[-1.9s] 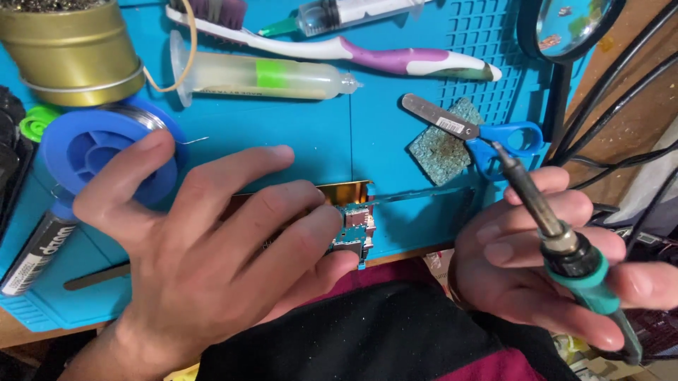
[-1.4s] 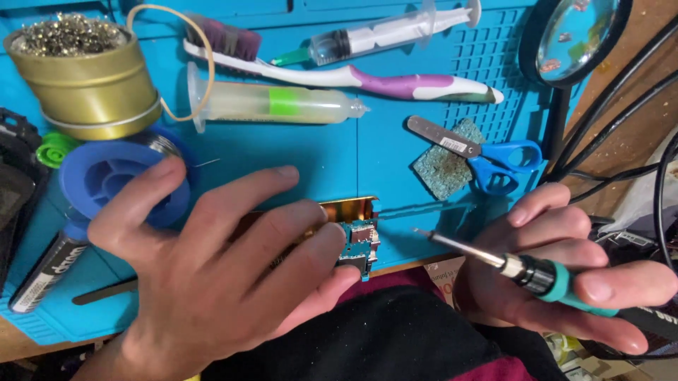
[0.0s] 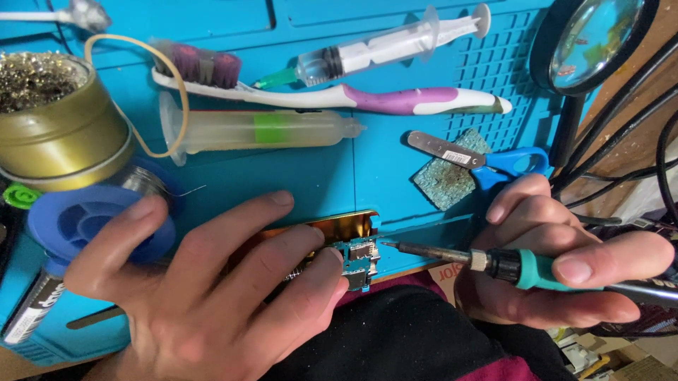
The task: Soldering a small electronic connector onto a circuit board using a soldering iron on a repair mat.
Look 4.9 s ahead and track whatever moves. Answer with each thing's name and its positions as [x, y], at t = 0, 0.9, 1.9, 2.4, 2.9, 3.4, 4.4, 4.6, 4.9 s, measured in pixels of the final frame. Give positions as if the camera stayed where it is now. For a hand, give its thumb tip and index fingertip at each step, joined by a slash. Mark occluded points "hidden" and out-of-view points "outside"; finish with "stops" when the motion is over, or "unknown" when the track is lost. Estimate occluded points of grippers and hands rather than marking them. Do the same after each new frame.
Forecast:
soldering iron with green grip: [519, 268] [583, 316] [543, 292] [538, 293] [533, 291] stops
left hand: [334, 263]/[335, 276] [336, 319]/[333, 298] [351, 266]/[341, 283] [348, 262]/[342, 282] [359, 265]/[343, 279] [359, 263]/[339, 280] [351, 264]/[339, 283] stops
right hand: [623, 316]/[571, 266] outside/[639, 312] [650, 346]/[593, 282] [640, 344]/[583, 280] [629, 343]/[581, 278] [626, 346]/[577, 279] [630, 346]/[579, 280] [629, 349]/[577, 280] [624, 347]/[575, 280]

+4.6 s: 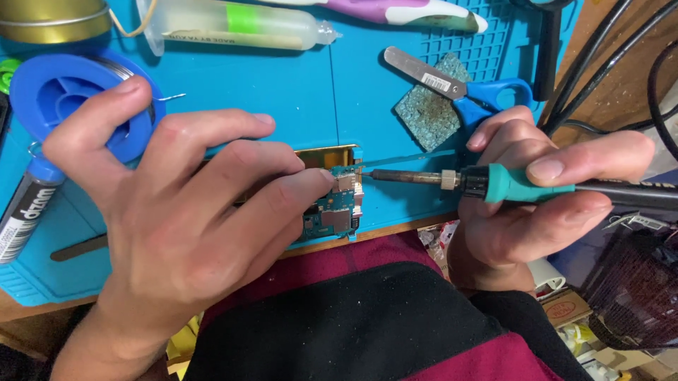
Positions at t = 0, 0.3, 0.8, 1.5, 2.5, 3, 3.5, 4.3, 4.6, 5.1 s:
soldering iron with green grip: [503, 183] [502, 183] [504, 183] [498, 195] [493, 196] [493, 196] [492, 195] [499, 186] stops
left hand: [338, 173]/[323, 185] [335, 172]/[324, 188] [337, 167]/[324, 189] [335, 167]/[324, 193] [335, 165]/[324, 190] [334, 164]/[324, 191] [334, 160]/[322, 191] [341, 159]/[323, 190] [342, 165]/[324, 185] [338, 157]/[323, 182]
right hand: [594, 208]/[550, 170] [589, 204]/[547, 169] [594, 204]/[552, 169] [588, 212]/[542, 178] [583, 211]/[538, 178] [583, 213]/[536, 178] [581, 210]/[538, 178] [590, 205]/[546, 174] stops

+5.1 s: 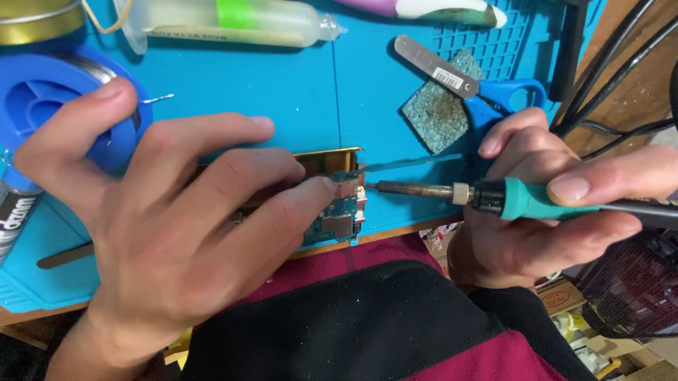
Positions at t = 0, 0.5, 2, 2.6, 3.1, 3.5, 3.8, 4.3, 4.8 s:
soldering iron with green grip: [517, 199] [515, 194] [511, 190] [511, 194] [487, 200] stops
left hand: [341, 169]/[325, 195] [326, 170]/[332, 188] [329, 174]/[327, 191] [323, 165]/[328, 178] [300, 159]/[306, 187] [307, 163]/[309, 186] [306, 160]/[309, 185] [311, 157]/[310, 187] [308, 157]/[309, 191]
right hand: [627, 228]/[565, 188] [622, 221]/[563, 188] [615, 217]/[562, 183] [617, 227]/[558, 187] [582, 243]/[539, 191] [586, 244]/[539, 189] [583, 243]/[542, 188] stops

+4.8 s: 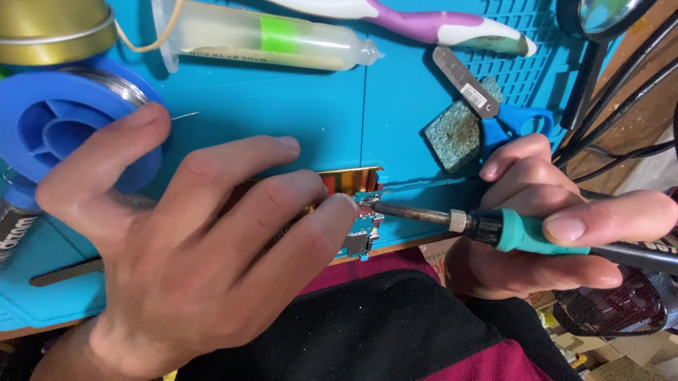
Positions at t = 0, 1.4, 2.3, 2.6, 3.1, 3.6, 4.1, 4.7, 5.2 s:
soldering iron with green grip: [513, 231] [548, 226] [541, 234] [539, 235] [536, 234] [558, 235] [625, 253] [670, 327] [655, 366]
left hand: [342, 185]/[340, 218] [366, 193]/[344, 206] [352, 201]/[336, 216] [351, 196]/[336, 218] [356, 198]/[336, 216] [347, 185]/[337, 221] [306, 249]/[311, 255] outside/[265, 335] outside/[228, 369]
right hand: [613, 280]/[567, 224] [659, 264]/[583, 226] [652, 265]/[592, 222] [653, 265]/[593, 222] [646, 263]/[588, 222] [670, 273]/[598, 230] outside/[605, 265] outside outside

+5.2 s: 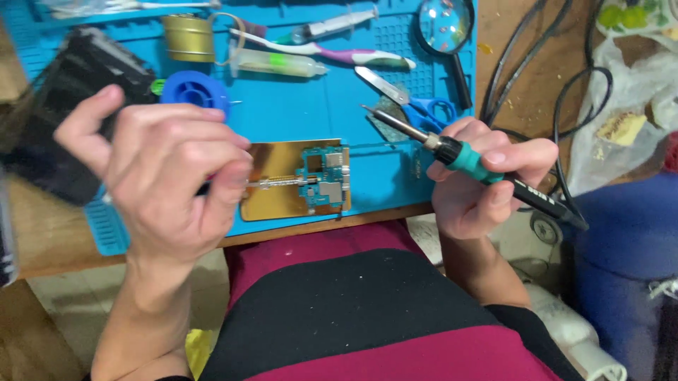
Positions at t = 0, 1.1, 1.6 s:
soldering iron with green grip: [464, 158] [467, 172] [462, 158]
gold tin of brass wool: [190, 39] [190, 39] [322, 168]
left hand: [239, 151]/[240, 155] [221, 49]/[163, 16] [310, 183]/[281, 143]
right hand: [501, 180]/[494, 163] [511, 214]/[495, 177] [441, 219]/[472, 191]

